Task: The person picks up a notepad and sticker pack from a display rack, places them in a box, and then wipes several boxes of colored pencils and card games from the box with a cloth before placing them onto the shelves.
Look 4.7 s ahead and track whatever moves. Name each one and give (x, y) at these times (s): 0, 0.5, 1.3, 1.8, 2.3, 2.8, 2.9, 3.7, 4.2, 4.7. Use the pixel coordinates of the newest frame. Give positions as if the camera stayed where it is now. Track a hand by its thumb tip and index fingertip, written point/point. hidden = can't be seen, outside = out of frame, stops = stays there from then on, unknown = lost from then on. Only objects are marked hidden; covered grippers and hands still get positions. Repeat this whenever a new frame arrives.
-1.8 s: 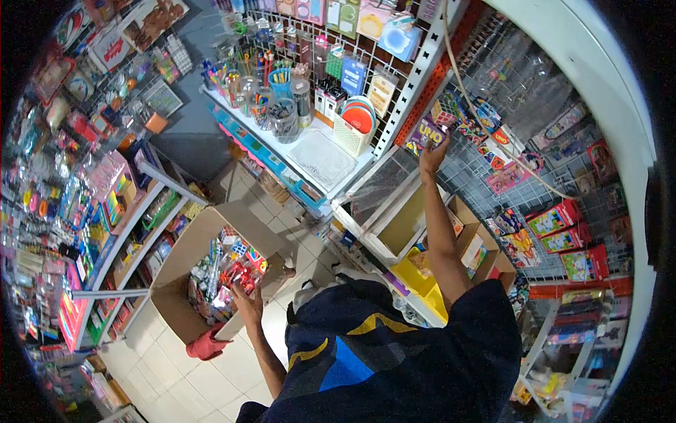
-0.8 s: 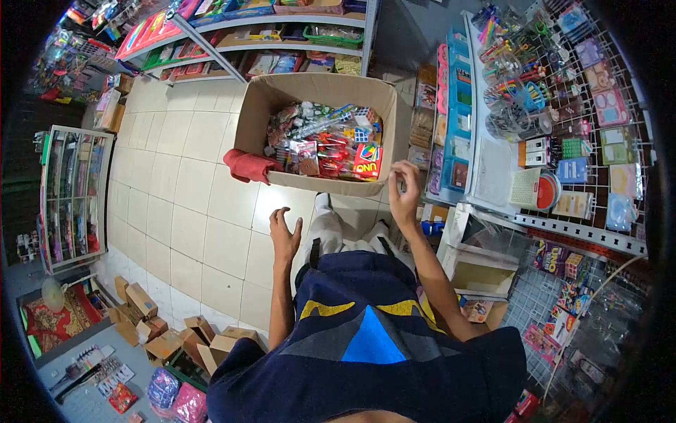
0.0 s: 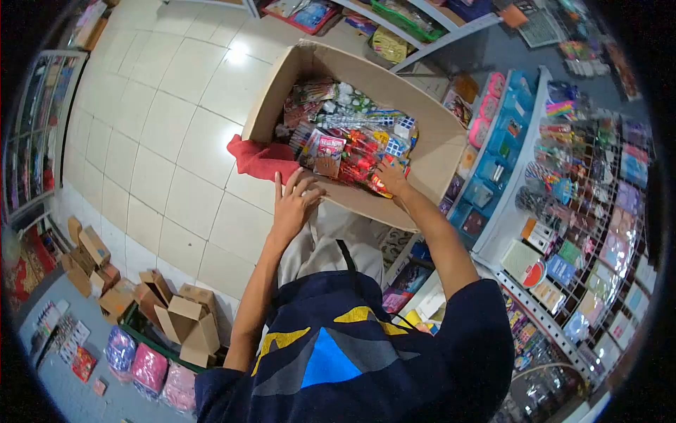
red cloth: (262, 159) (262, 159) (262, 159) (271, 156) (289, 178) (321, 182) (328, 186) (355, 258) (354, 194) (338, 225)
red UNO card box: (384, 177) (387, 178) (323, 181) (233, 208) (197, 199) (255, 221) (261, 223) (253, 227) (271, 233) (280, 220)
red UNO card box: hidden hidden (284, 180) (202, 225) (164, 234) (211, 234) (225, 231) (215, 242) (191, 251) (196, 239)
left hand: (319, 202)/(323, 191) (320, 200)/(322, 191) (295, 197)/(299, 174) (227, 240)/(214, 218) (205, 241)/(171, 217) (267, 263)/(205, 244) (269, 260)/(213, 245) (257, 270)/(205, 254) (250, 286)/(196, 239) (252, 272)/(205, 223)
right hand: (384, 177)/(377, 168) (389, 178)/(385, 175) (324, 189)/(324, 172) (278, 189)/(282, 168) (271, 247)/(262, 194) (297, 251)/(284, 217) (306, 259)/(293, 221) (376, 312)/(364, 277) (313, 255)/(316, 223) (299, 269)/(312, 219)

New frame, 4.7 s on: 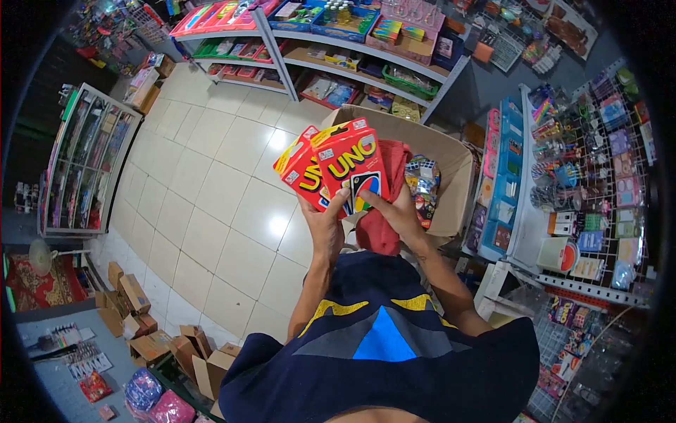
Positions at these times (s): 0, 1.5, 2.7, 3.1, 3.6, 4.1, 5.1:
red cloth: (389, 196) (368, 184) (387, 207) (425, 192) (388, 206) (381, 188) (383, 190)
red UNO card box: (356, 167) (341, 190) (345, 193) (388, 166) (362, 163) hidden hidden
red UNO card box: (306, 172) (313, 174) (312, 169) (309, 193) (351, 204) (342, 181) (297, 192)
left hand: (342, 188)/(310, 169) (335, 194)/(334, 177) (319, 196)/(321, 186) (294, 202)/(316, 187) (332, 200)/(346, 192) (341, 191)/(349, 181) (304, 206)/(300, 200)
right hand: (370, 190)/(374, 169) (382, 178)/(365, 147) (367, 209)/(373, 183) (400, 194)/(414, 174) (378, 220)/(370, 196) (375, 196)/(375, 167) (372, 183)/(375, 155)

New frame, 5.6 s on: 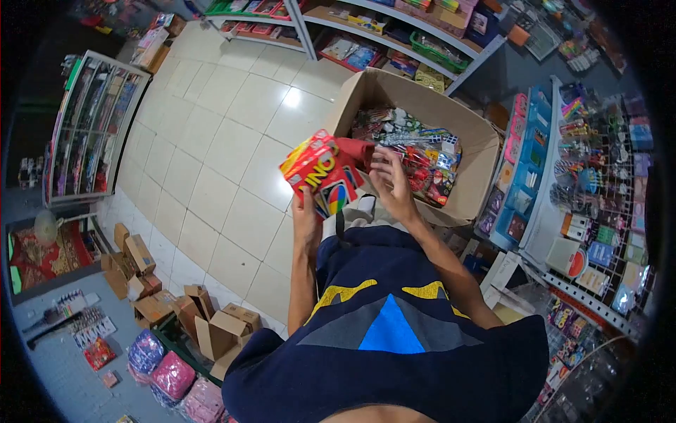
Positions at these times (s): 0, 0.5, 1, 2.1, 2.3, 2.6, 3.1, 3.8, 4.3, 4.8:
red UNO card box: hidden hidden (515, 261) (524, 298) (530, 314) (536, 340) (548, 348) (545, 337) (554, 351) (554, 351)
red UNO card box: (322, 174) (520, 248) (540, 358) (552, 345) (569, 373) (569, 373) (569, 373) hidden hidden hidden
left hand: (300, 186)/(313, 175) (443, 197)/(449, 184) (506, 249)/(514, 226) (516, 288)/(522, 275) (521, 300)/(527, 293) (516, 317)/(529, 304) (485, 277)/(490, 266) (469, 276)/(474, 269) (470, 273)/(474, 269) (464, 278)/(466, 270)
right hand: (364, 180)/(375, 151) (452, 224)/(474, 216) (533, 352)/(538, 361) (542, 334)/(541, 343) (530, 332)/(541, 327) (527, 340)/(537, 341) (542, 349)/(549, 355) (539, 336)/(545, 347) (563, 352)/(564, 353) (563, 352)/(564, 351)

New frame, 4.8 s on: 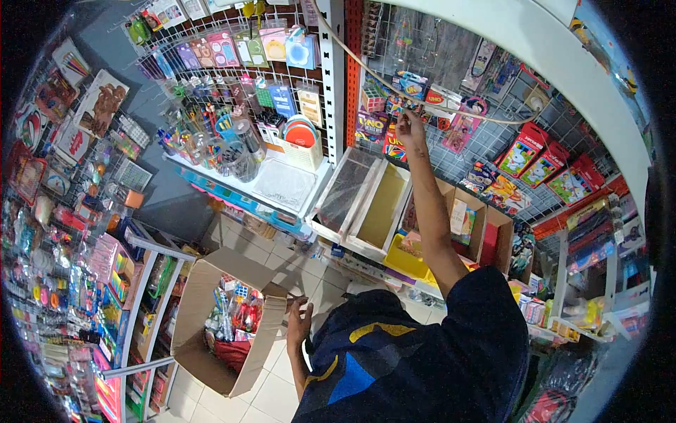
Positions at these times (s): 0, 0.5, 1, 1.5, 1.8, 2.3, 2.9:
blue toy car pack: (407, 91) (403, 91) (402, 92) (409, 88) (408, 96) (416, 103) (428, 136)
left hand: (310, 305)/(307, 300) (312, 305)/(307, 297) (313, 304)/(308, 297) (316, 302)/(312, 295) (316, 302)/(312, 294) (319, 301)/(315, 293) (322, 300)/(319, 293)
right hand: (408, 110)/(407, 109) (407, 115)/(414, 112) (409, 121)/(415, 117) (415, 119)/(419, 112) (413, 124)/(418, 113) (417, 131)/(425, 120) (433, 158)/(441, 146)

